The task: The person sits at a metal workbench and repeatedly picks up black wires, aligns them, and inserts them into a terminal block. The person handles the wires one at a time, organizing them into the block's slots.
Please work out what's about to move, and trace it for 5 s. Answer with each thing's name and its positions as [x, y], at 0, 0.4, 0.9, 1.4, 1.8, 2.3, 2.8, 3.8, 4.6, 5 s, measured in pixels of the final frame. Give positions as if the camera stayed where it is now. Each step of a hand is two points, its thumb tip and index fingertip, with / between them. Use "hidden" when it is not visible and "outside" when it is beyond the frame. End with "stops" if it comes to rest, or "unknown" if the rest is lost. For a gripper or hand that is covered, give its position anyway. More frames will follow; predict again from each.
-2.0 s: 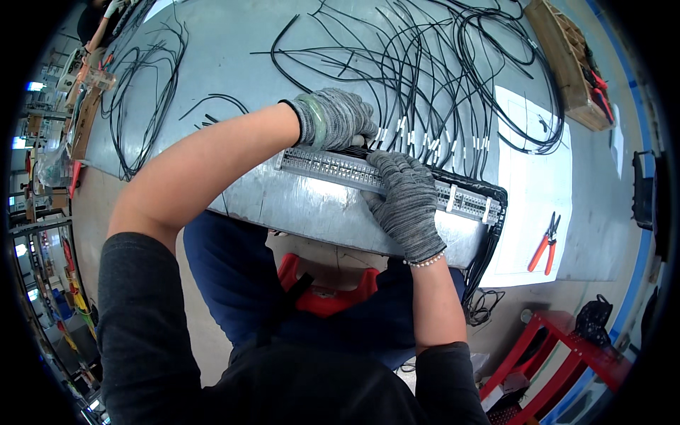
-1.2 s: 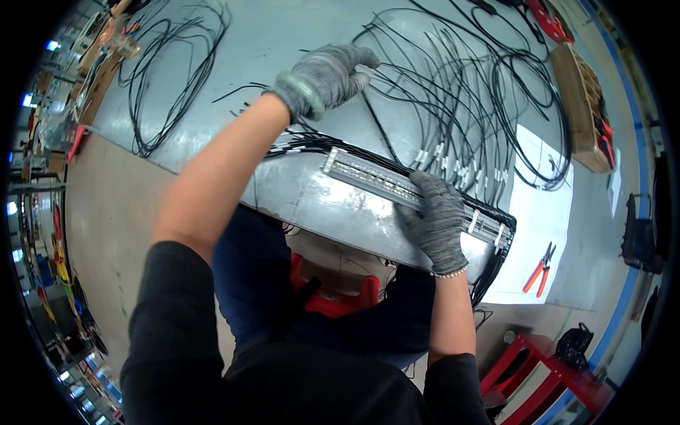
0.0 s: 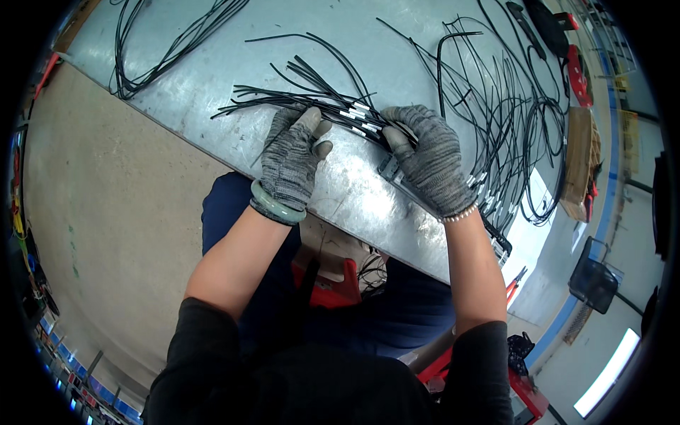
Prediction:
black wire with white label: hidden hidden hidden hidden hidden hidden hidden hidden [412, 121] [458, 131]
left hand: [315, 114]/[309, 110] [320, 99]/[319, 100] [330, 98]/[328, 98] [328, 100]/[328, 103] [330, 101]/[328, 101] [329, 102]/[327, 102] [330, 101]/[328, 100] [333, 98]/[331, 98] [320, 91]/[326, 97] [323, 97]/[324, 99]
right hand: [390, 131]/[391, 117] [390, 119]/[389, 111] [374, 110]/[375, 109] [374, 118]/[375, 118] [374, 119]/[376, 117] [376, 125]/[378, 123] [377, 117]/[376, 122] [387, 119]/[386, 110] [416, 114]/[426, 115] [470, 98]/[456, 106]

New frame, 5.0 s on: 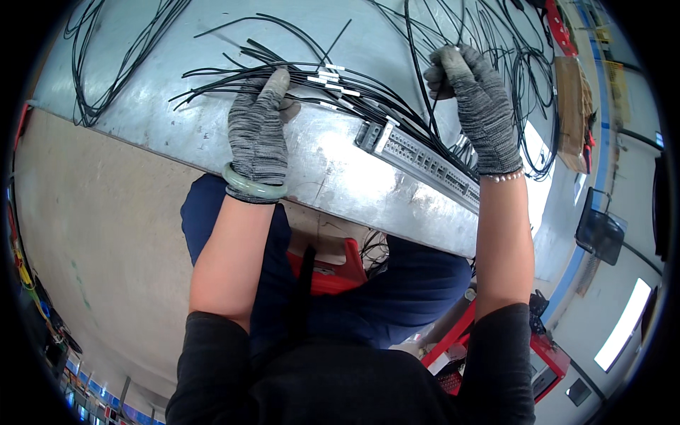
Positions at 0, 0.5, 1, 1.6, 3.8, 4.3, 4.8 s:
bundle of black labelled wires: [327, 81] [328, 80] [328, 78] [338, 74] [339, 73] [336, 78] [322, 66]
black wire with white label: [439, 87] hidden hidden hidden hidden [412, 43] hidden
left hand: [281, 75]/[284, 77] [285, 72]/[285, 73] [285, 72]/[283, 73] [277, 77]/[279, 60] [294, 90]/[297, 77] [322, 92]/[328, 69] [333, 82]/[329, 68]
right hand: [445, 48]/[432, 60] [399, 107]/[394, 94] [379, 115]/[379, 101] [375, 96]/[386, 80] [365, 96]/[369, 89] [369, 99]/[371, 90] [323, 80]/[327, 52]

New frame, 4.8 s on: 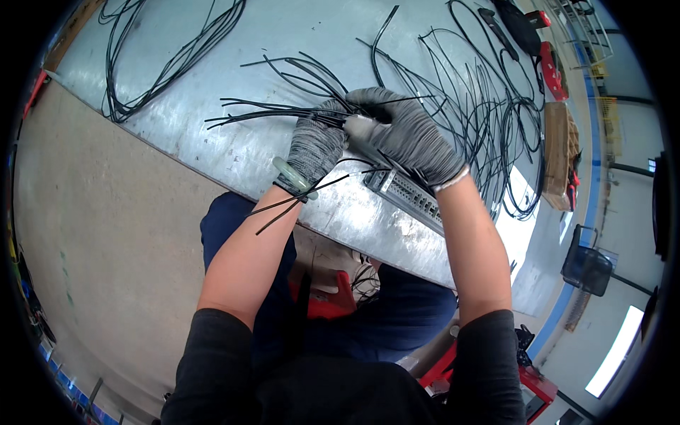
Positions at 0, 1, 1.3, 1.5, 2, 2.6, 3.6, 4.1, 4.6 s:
bundle of black labelled wires: [345, 114] [359, 119] [371, 119] [364, 111] [361, 121] [358, 128] [364, 126] [376, 135] [400, 152]
black wire with white label: hidden hidden hidden hidden hidden hidden [375, 137] [482, 187] [482, 195]
left hand: [351, 128]/[348, 115] [361, 121]/[355, 115] [368, 120]/[357, 123] [369, 120]/[357, 120] [358, 104]/[357, 119] [357, 106]/[354, 120] [351, 105]/[345, 117] [340, 103]/[336, 108] [299, 64]/[308, 39]
right hand: [348, 128]/[352, 103] [366, 129]/[372, 117] [378, 106]/[381, 104] [367, 112]/[374, 106] [376, 119]/[387, 102] [371, 146]/[378, 141] [370, 161]/[381, 156] [512, 160]/[487, 168] [506, 186]/[493, 174]

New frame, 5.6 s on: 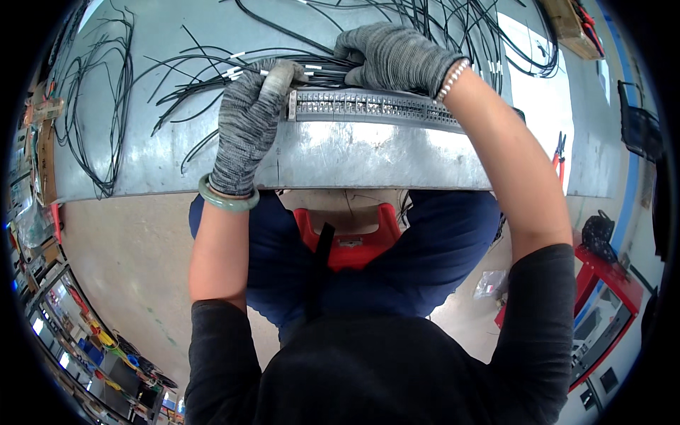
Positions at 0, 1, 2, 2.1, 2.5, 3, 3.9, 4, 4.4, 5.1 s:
bundle of black labelled wires: [303, 72] [325, 68] [324, 66] [337, 66] [330, 66] [331, 67] [259, 53] [258, 53] [251, 57] [276, 77]
black wire with white label: hidden hidden hidden hidden hidden hidden [322, 38] [321, 38] [331, 24] [409, 39]
left hand: [285, 65]/[301, 73] [317, 56]/[318, 73] [309, 69]/[312, 63] [317, 70]/[317, 69] [312, 67]/[317, 64] [318, 50]/[324, 60] [318, 58]/[316, 69] [317, 59]/[316, 68] [322, 71]/[318, 64] [322, 73]/[311, 61]
right hand: [351, 75]/[347, 54] [357, 56]/[360, 54] [351, 63]/[346, 48] [362, 64]/[357, 46] [357, 60]/[349, 48] [359, 62]/[354, 52] [337, 56]/[340, 53] [337, 53]/[340, 51] [344, 33]/[363, 30] [411, 25]/[400, 31]

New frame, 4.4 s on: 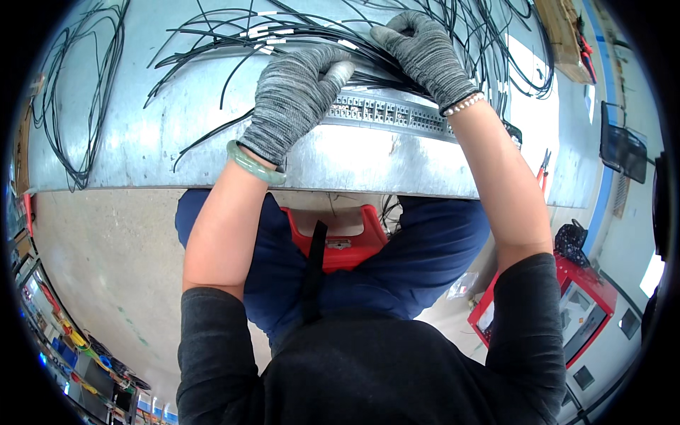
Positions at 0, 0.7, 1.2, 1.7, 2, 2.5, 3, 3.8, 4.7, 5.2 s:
bundle of black labelled wires: [271, 39] [303, 64] [292, 62] stops
black wire with white label: hidden outside outside outside outside outside outside [421, 36] [510, 61] [499, 64]
black wire with white label: [361, 21] [440, 52] [438, 55] [436, 57] [435, 58] [439, 66] [438, 70] [428, 73] [517, 64] [504, 69]
left hand: [350, 68]/[342, 60] [351, 70]/[338, 56] [396, 13]/[390, 23] [382, 21]/[376, 31] [397, 49]/[387, 50] [405, 54]/[378, 48] [401, 60]/[384, 57] [424, 60]/[410, 59] [481, 74]/[475, 62] [489, 70]/[472, 71]
right hand: [375, 33]/[390, 32] [446, 40]/[432, 43] [436, 58]/[424, 49] [381, 46]/[388, 51] [433, 52]/[433, 62] [444, 54]/[434, 62] [446, 55]/[437, 61] [419, 100]/[418, 90] [545, 72]/[525, 47] [516, 65]/[504, 55]

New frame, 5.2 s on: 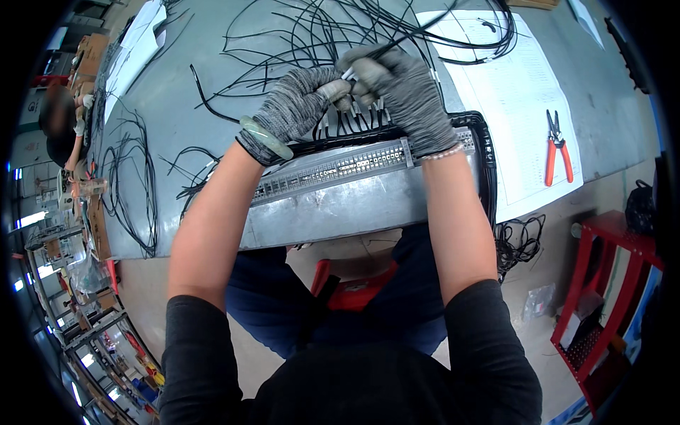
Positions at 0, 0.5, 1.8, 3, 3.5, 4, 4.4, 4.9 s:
bundle of black labelled wires: [212, 175] [212, 175] [212, 175] [316, 132] [310, 131] [306, 135] [320, 128] [313, 133]
black wire with white label: [348, 74] [364, 54] [307, 119] [310, 101] [310, 101] hidden hidden hidden
black wire with white label: [352, 76] [367, 54] [313, 120] [315, 103] [315, 103] hidden hidden hidden
left hand: [349, 86]/[351, 94] [359, 79]/[356, 82] [319, 134]/[306, 130] [311, 140]/[303, 129] [303, 126]/[305, 112] [308, 123]/[308, 110] [311, 120]/[308, 120] [306, 141]/[292, 132]
right hand: [359, 62]/[350, 60] [375, 36]/[365, 37] [330, 144]/[335, 138] [324, 134]/[327, 119] [323, 134]/[326, 114] [324, 137]/[328, 122] [322, 132]/[330, 118] [324, 133]/[330, 126]

